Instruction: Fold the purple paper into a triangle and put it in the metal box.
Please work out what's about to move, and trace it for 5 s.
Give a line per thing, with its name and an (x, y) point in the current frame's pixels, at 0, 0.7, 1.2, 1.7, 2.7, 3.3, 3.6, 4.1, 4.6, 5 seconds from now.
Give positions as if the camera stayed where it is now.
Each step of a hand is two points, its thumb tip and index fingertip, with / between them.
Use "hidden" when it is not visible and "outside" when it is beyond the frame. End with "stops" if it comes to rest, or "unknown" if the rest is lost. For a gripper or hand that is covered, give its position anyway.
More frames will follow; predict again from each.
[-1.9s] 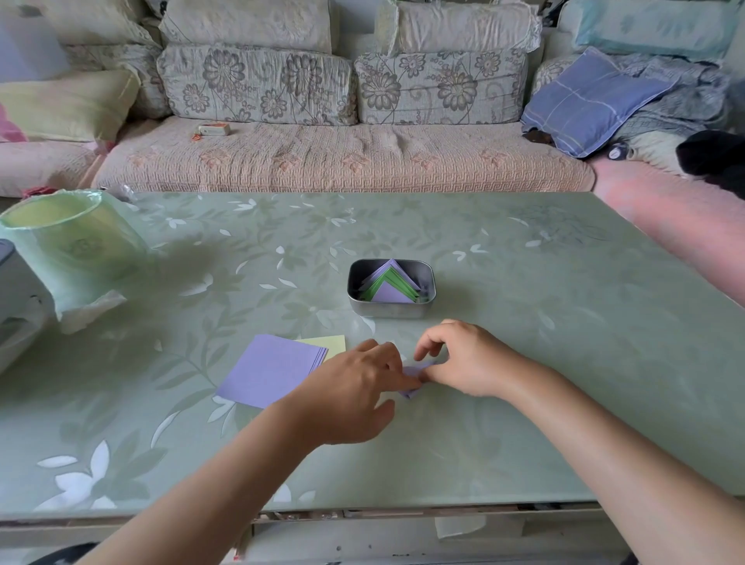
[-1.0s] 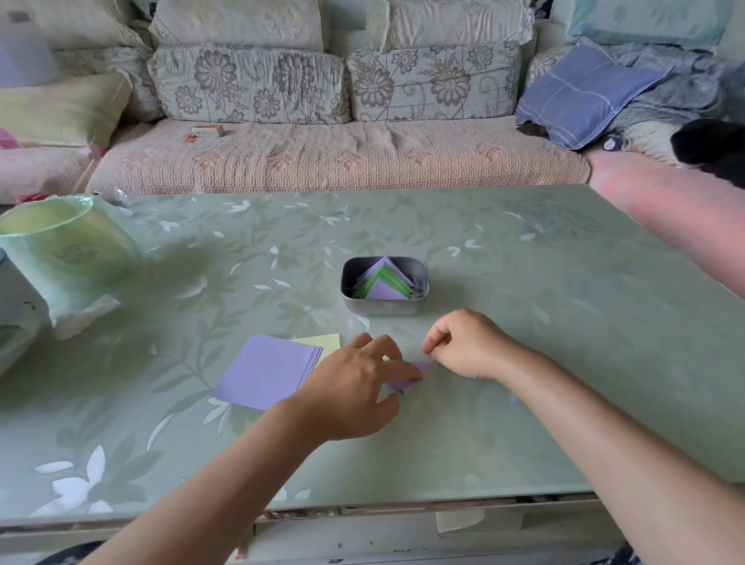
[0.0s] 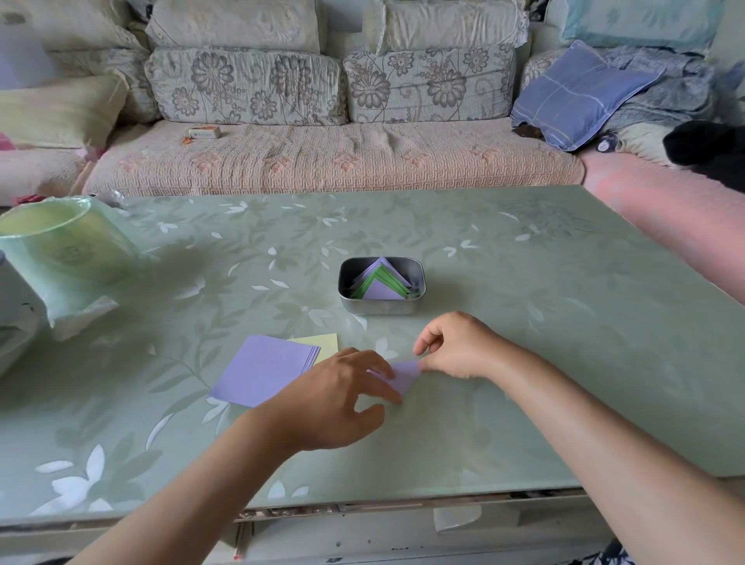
purple paper folded into a triangle: (402, 375) (402, 369) (393, 365) (389, 338) (383, 353) (374, 344) (378, 345) (375, 343) (379, 322) (393, 341)
left hand: (384, 407)/(403, 403) (410, 389)/(409, 352) (402, 394)/(406, 339) (395, 345)/(386, 353) (375, 336)/(380, 344) (362, 328)/(368, 335) (382, 339)/(381, 343) (347, 332)/(352, 335) (371, 310)/(374, 314) (389, 318)/(387, 329)
right hand: (418, 363)/(416, 356) (432, 344)/(412, 351) (408, 352)/(409, 354) (401, 329)/(398, 332) (407, 339)/(411, 343) (398, 328)/(403, 333) (389, 337)/(395, 344) (400, 328)/(403, 335) (402, 319)/(407, 328) (393, 316)/(393, 326)

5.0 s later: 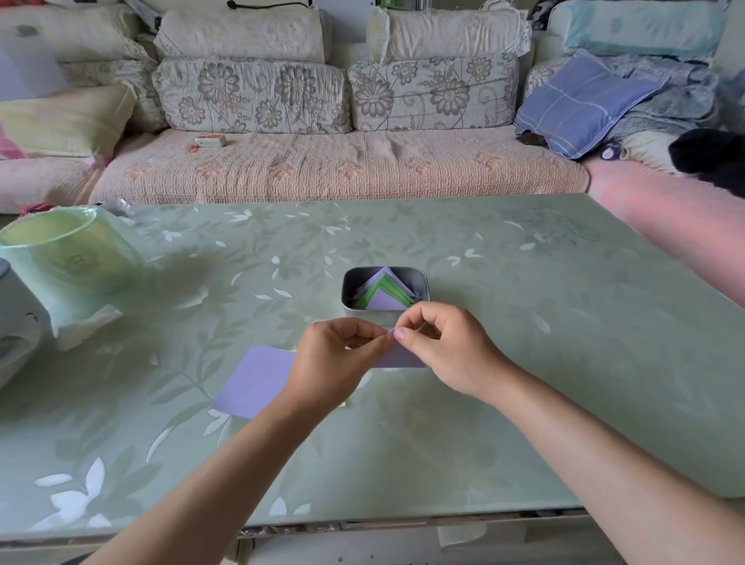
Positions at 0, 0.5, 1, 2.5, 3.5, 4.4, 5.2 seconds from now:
purple paper folded into a triangle: (397, 354) (398, 352) (407, 330) (353, 322) (381, 278) (377, 294) (383, 299)
left hand: (393, 331)/(391, 342) (382, 341)/(388, 349) (347, 338)/(357, 344) (336, 308)/(342, 314) (333, 306)/(329, 305) (358, 312)/(348, 287) (289, 388)/(274, 321)
right hand: (397, 329)/(397, 338) (401, 328)/(403, 340) (422, 307)/(423, 321) (416, 333)/(417, 342) (398, 278)/(397, 278) (380, 297)/(400, 293) (291, 371)/(296, 340)

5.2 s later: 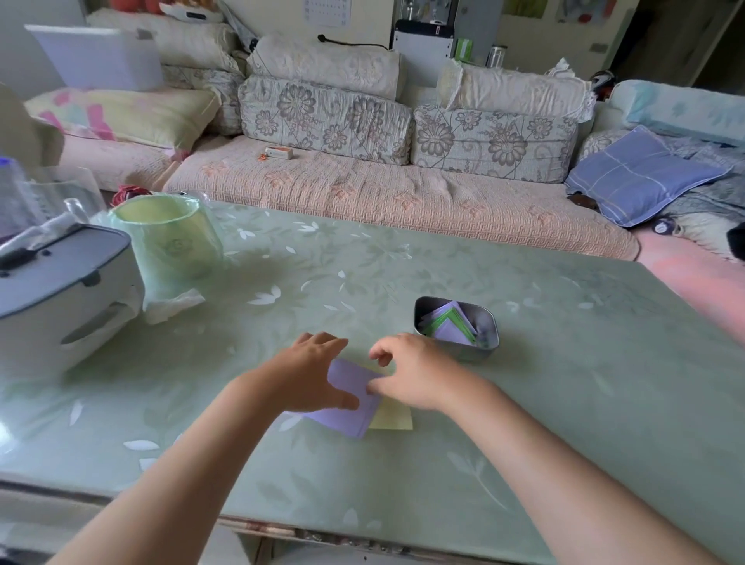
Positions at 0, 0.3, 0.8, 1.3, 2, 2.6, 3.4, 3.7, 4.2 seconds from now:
purple paper sheet: (348, 395) (348, 395) (323, 401) (334, 398) (405, 374) (463, 381) (495, 385) (492, 385) (487, 384)
left hand: (360, 401)/(348, 333) (355, 419)/(344, 341) (327, 379)/(332, 353) (334, 347)/(334, 344) (381, 348)/(379, 347) (417, 372)/(411, 382) (454, 370)/(452, 394) (454, 365)/(458, 364) (453, 361)/(467, 362)
right hand: (366, 385)/(369, 355) (346, 408)/(360, 355) (352, 417)/(360, 357) (356, 369)/(359, 357) (458, 382)/(410, 341) (449, 383)/(466, 394) (462, 375)/(466, 376) (462, 374)/(467, 381) (466, 368)/(450, 372)

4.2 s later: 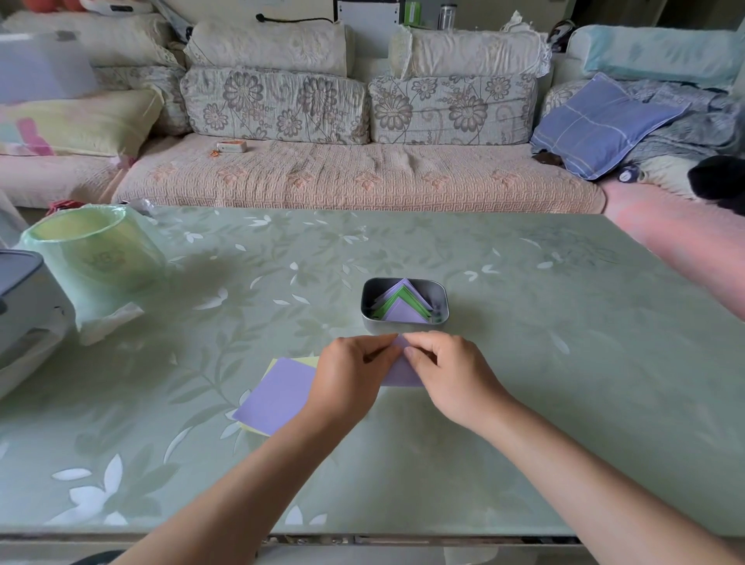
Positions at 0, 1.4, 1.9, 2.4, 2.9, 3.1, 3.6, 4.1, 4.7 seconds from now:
purple paper sheet: (399, 366) (401, 393) (401, 393) (400, 392) (401, 384) (402, 388) (400, 396) (396, 399) (403, 393)
left hand: (395, 342)/(409, 341) (384, 384)/(398, 380) (387, 400)/(400, 406) (391, 431)/(411, 410) (398, 436)/(422, 403) (396, 439)/(425, 406) (375, 433)/(369, 426) (343, 430)/(346, 437) (400, 437)/(410, 405)
right hand: (410, 347)/(396, 353) (403, 367)/(419, 387) (400, 375)/(402, 358) (404, 378)/(400, 379) (428, 413)/(417, 415) (432, 419)/(424, 427) (429, 426)/(425, 427) (431, 423)/(423, 428) (434, 433)/(406, 419)

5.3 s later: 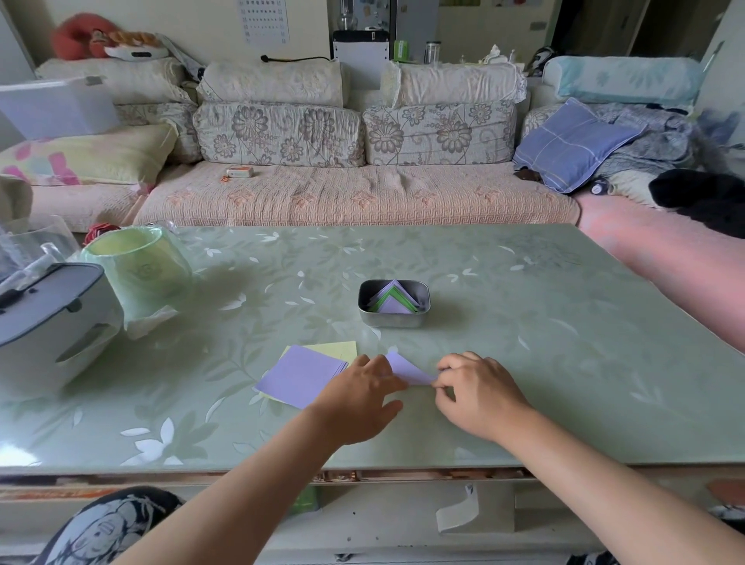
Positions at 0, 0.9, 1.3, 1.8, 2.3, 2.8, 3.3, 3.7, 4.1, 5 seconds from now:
purple paper sheet: (404, 369) (400, 371) (397, 367) (400, 361) (404, 344) (393, 345) (392, 352) (387, 347) (372, 333) (385, 340)
left hand: (403, 397)/(409, 375) (403, 377)/(404, 354) (402, 379)/(398, 339) (391, 354)/(397, 326) (391, 351)/(394, 345) (387, 339)/(387, 340) (388, 341)/(390, 342) (379, 334)/(380, 340) (357, 324)/(358, 329) (375, 333)/(376, 338)
right hand: (441, 389)/(432, 388) (405, 379)/(406, 356) (407, 381)/(413, 365) (404, 358)/(416, 364) (405, 341)/(402, 347) (400, 339)/(400, 343) (397, 336)/(402, 341) (406, 334)/(409, 337) (420, 329)/(422, 330) (399, 332)/(402, 339)

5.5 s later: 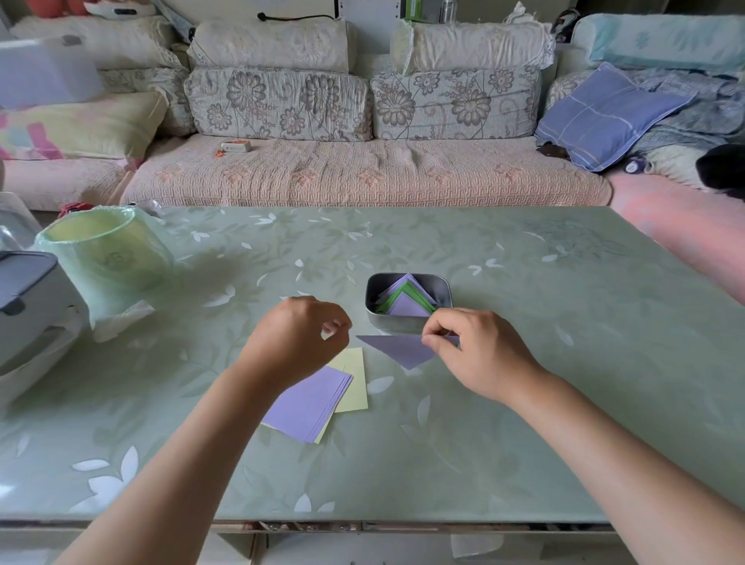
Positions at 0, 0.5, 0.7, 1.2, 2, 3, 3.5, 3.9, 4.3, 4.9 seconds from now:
purple paper sheet: (406, 348) (403, 358) (394, 352) (401, 340) (399, 342) (403, 337) (410, 343) (416, 343) (423, 357) (416, 385)
left hand: (342, 328)/(349, 329) (397, 346)/(395, 352) (381, 339)/(381, 345) (387, 331)/(387, 338) (390, 334)/(395, 341) (405, 330)/(392, 351) (394, 333)/(406, 337) (396, 334)/(400, 320) (399, 351)/(400, 339) (397, 375)/(397, 378)
right hand: (427, 338)/(431, 343) (417, 348)/(417, 352) (428, 342)/(429, 347) (411, 337)/(413, 307) (418, 348)/(408, 347) (412, 332)/(411, 323) (415, 334)/(415, 336) (421, 333)/(422, 338) (420, 345)/(421, 351) (413, 369)/(421, 373)

